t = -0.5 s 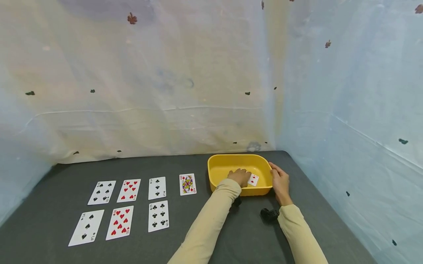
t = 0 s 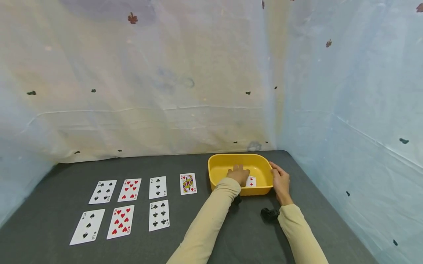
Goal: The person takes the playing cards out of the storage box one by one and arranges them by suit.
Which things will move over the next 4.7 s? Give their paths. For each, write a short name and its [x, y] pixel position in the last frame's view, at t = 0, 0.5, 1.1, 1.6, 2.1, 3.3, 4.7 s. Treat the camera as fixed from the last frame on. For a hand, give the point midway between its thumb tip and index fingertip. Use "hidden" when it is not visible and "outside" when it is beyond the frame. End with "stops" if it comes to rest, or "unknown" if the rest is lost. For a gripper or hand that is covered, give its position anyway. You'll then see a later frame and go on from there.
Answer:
five of diamonds playing card: [248, 181] [247, 180] [249, 180] [248, 177] [248, 172] [226, 159] [193, 203]
left hand: [245, 180] [243, 178] [248, 173] [246, 174] [243, 170] [217, 159] [182, 201]

